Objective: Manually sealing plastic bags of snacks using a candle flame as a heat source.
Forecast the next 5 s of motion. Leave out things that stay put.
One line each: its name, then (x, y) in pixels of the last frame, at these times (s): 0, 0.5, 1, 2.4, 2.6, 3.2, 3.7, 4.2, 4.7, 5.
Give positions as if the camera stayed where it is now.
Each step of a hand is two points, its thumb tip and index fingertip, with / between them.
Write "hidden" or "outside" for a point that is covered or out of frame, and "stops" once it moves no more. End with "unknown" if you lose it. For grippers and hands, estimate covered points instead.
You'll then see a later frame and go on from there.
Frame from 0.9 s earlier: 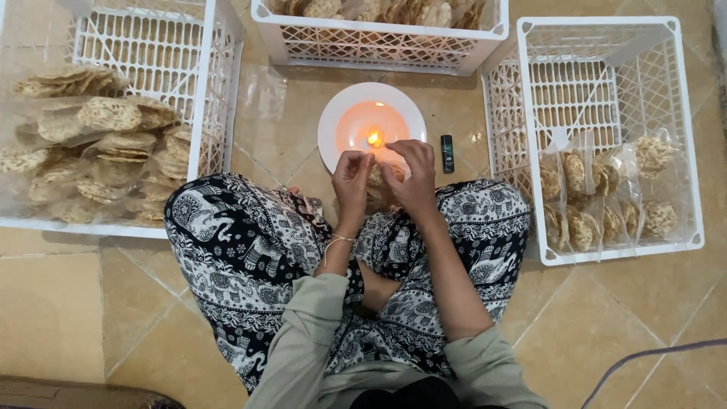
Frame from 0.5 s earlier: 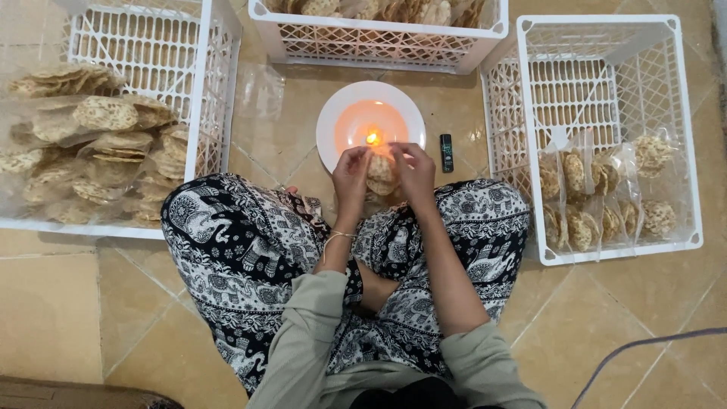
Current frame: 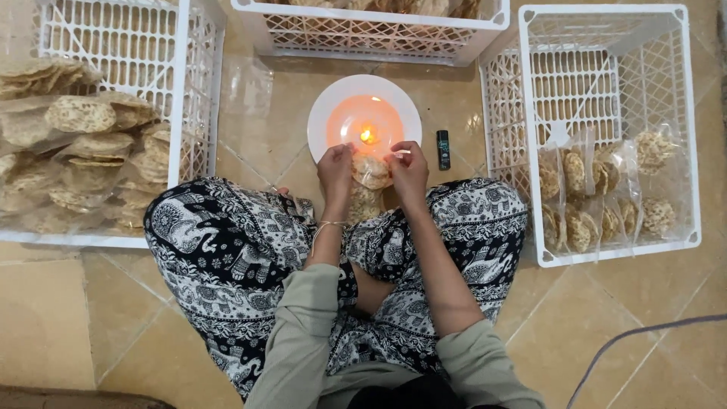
clear plastic bag of round crackers: (368, 184) (366, 183) (366, 182) (369, 184) (370, 185) (372, 186) (374, 187) (380, 185) stops
left hand: (352, 145)/(351, 148) (349, 141)/(349, 145) (351, 139)/(352, 143) (358, 143)/(360, 143) (364, 144)/(365, 145) (369, 148)/(367, 150) (371, 149)/(369, 152) (380, 144)/(377, 146) (386, 155)/(385, 155) (383, 160)/(381, 159)
right hand: (386, 156)/(391, 149) (385, 155)/(380, 148) (387, 152)/(380, 146) (390, 153)/(386, 147) (389, 153)/(386, 147) (393, 152)/(388, 147) (395, 152)/(389, 147) (400, 152)/(398, 144) (385, 161)/(390, 153) (381, 166)/(386, 154)

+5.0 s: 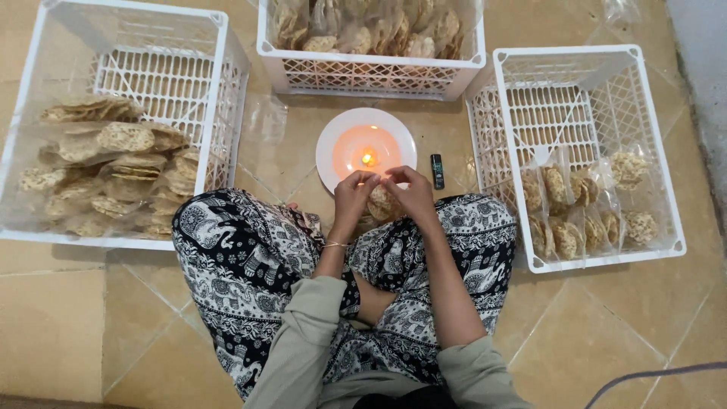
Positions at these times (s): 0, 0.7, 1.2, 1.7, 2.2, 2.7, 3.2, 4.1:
clear plastic bag of round crackers: (382, 203) (381, 206) (379, 208) (379, 208) (380, 209) (377, 210) (378, 210) (379, 222)
right hand: (381, 184)/(385, 174) (377, 182)/(380, 177) (377, 183)/(379, 168) (398, 163)/(391, 182) (372, 181)/(378, 170) (372, 181)/(369, 176) (376, 182)/(371, 177) (385, 185)/(381, 191)

